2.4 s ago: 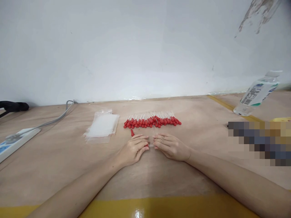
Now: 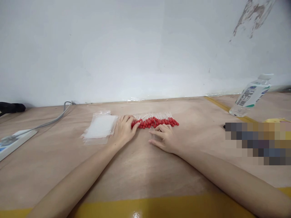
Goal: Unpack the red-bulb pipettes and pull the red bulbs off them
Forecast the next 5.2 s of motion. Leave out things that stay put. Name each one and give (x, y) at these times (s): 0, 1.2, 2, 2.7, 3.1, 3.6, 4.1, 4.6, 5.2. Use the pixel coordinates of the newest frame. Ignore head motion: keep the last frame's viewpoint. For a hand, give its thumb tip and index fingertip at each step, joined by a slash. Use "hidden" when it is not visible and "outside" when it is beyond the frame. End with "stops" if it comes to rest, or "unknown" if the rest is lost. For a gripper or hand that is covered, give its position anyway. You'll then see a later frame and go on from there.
red rubber bulb: hidden (148, 146) (119, 131) (122, 135) stops
red rubber bulb: hidden hidden hidden hidden (129, 122) (126, 127) (149, 140) (148, 143) (149, 147)
clear glass pipette tube: hidden (155, 146) (159, 133) (154, 136) (155, 137) (155, 137) hidden hidden hidden
clear glass pipette tube: hidden hidden hidden hidden hidden hidden (158, 140) (155, 143) (155, 146)
left hand: (139, 123)/(137, 122) (150, 148)/(152, 146) (124, 130)/(125, 131) (122, 126)/(121, 127) (134, 122)/(129, 125) (130, 127)/(128, 127) (147, 142)/(146, 137) (149, 146)/(153, 141) (149, 149)/(153, 146)
right hand: (151, 141)/(150, 133) (156, 147)/(153, 147) (165, 135)/(161, 131) (156, 140)/(156, 136) (155, 144)/(155, 136) (163, 134)/(161, 126) (159, 141)/(155, 138) (155, 146)/(151, 142) (156, 149)/(153, 147)

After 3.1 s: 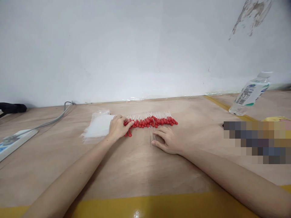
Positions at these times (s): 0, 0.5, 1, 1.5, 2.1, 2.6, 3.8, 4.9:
red rubber bulb: (128, 122) (125, 126) (147, 139) (146, 142) (147, 146) (146, 147) (119, 133) hidden
clear glass pipette tube: hidden hidden (156, 139) (154, 142) (154, 145) (154, 147) (155, 137) (155, 136)
left hand: (133, 122)/(129, 124) (129, 126)/(127, 126) (145, 141)/(145, 136) (148, 145)/(151, 140) (148, 148)/(152, 145) (147, 150)/(151, 149) (120, 127)/(120, 129) (131, 119)/(126, 121)
right hand: (154, 143)/(153, 135) (162, 133)/(159, 125) (158, 140)/(153, 137) (153, 145)/(150, 141) (155, 147)/(152, 146) (157, 149)/(153, 146) (156, 142)/(156, 136) (161, 135)/(160, 132)

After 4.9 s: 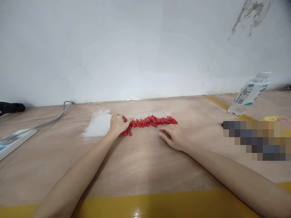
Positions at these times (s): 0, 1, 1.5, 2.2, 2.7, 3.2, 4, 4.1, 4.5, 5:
red rubber bulb: (125, 121) (143, 142) (146, 141) (134, 138) (115, 128) (116, 131) hidden hidden hidden (115, 132)
red rubber bulb: hidden hidden hidden hidden hidden hidden (123, 122) (122, 123) (121, 117) (139, 131)
clear glass pipette tube: hidden (154, 141) (153, 141) (162, 132) (157, 131) (158, 131) (155, 136) stops
clear glass pipette tube: hidden hidden hidden hidden hidden hidden (126, 116) (126, 115) (127, 110) (150, 129)
left hand: (131, 118)/(126, 120) (146, 145)/(147, 136) (148, 144)/(151, 142) (136, 138)/(139, 139) (120, 126)/(118, 127) (115, 123)/(116, 124) (124, 121)/(121, 123) (123, 121)/(121, 122) (120, 118)/(120, 118) (137, 132)/(137, 132)
right hand: (161, 134)/(160, 131) (156, 142)/(152, 139) (152, 144)/(147, 140) (165, 135)/(161, 133) (163, 134)/(161, 133) (162, 136)/(157, 133) (158, 147)/(154, 133) (159, 146)/(153, 133) (158, 143)/(154, 131) (162, 134)/(159, 126)

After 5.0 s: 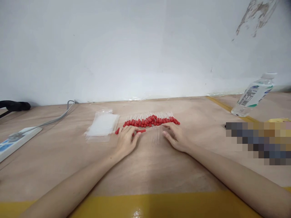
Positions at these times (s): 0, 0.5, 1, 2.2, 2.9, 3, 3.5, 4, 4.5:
red rubber bulb: (141, 131) (146, 141) (148, 144) (116, 126) (117, 129) (117, 129) hidden hidden hidden
red rubber bulb: hidden hidden hidden hidden hidden hidden (131, 123) (131, 123) (138, 135)
clear glass pipette tube: (152, 129) (156, 140) (155, 144) (166, 128) (161, 134) (161, 134) hidden hidden hidden
clear glass pipette tube: hidden hidden hidden hidden hidden hidden hidden (136, 117) (150, 133)
left hand: (139, 132)/(139, 132) (150, 146)/(152, 138) (150, 146)/(153, 144) (119, 126)/(119, 125) (122, 126)/(121, 126) (122, 126)/(121, 126) (137, 123)/(133, 122) (137, 120)/(134, 122) (136, 137)/(135, 136)
right hand: (165, 134)/(161, 126) (158, 142)/(155, 140) (156, 147)/(151, 145) (170, 131)/(167, 128) (162, 136)/(160, 134) (162, 137)/(159, 133) (159, 139)/(157, 132) (157, 145)/(156, 131) (160, 137)/(158, 129)

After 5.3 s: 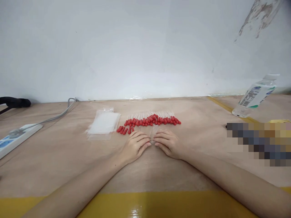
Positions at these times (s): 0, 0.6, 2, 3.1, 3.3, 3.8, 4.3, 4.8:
clear glass pipette tube: (156, 142) (155, 145) (163, 135) hidden hidden hidden hidden hidden
clear glass pipette tube: hidden hidden hidden (158, 140) (157, 141) (155, 144) (156, 146) (158, 142)
left hand: (150, 145)/(152, 140) (149, 147)/(151, 147) (129, 122)/(126, 122) (144, 142)/(143, 140) (146, 144)/(147, 137) (151, 146)/(154, 141) (150, 148)/(153, 147) (144, 144)/(147, 143)
right hand: (157, 145)/(152, 141) (158, 148)/(152, 146) (164, 135)/(162, 133) (162, 142)/(157, 135) (160, 143)/(157, 141) (156, 146)/(152, 143) (159, 149)/(154, 147) (167, 143)/(159, 141)

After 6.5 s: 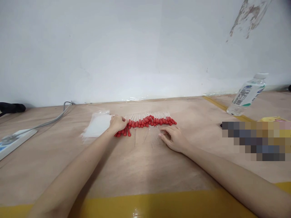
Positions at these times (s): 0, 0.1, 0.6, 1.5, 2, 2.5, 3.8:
red rubber bulb: (126, 122) (126, 124) (143, 140) (146, 145) (145, 147) (144, 149) (115, 131)
clear glass pipette tube: (130, 115) (129, 115) (153, 139) (152, 144) (152, 147) (153, 148) (162, 133)
left hand: (128, 120)/(125, 123) (126, 118)/(124, 122) (141, 144)/(142, 142) (147, 147)/(149, 144) (146, 149)/(148, 148) (145, 151)/(148, 149) (115, 123)/(114, 124)
right hand: (161, 135)/(161, 131) (161, 134)/(161, 131) (158, 145)/(154, 131) (152, 148)/(147, 144) (154, 149)/(150, 147) (161, 149)/(152, 148) (164, 135)/(163, 133)

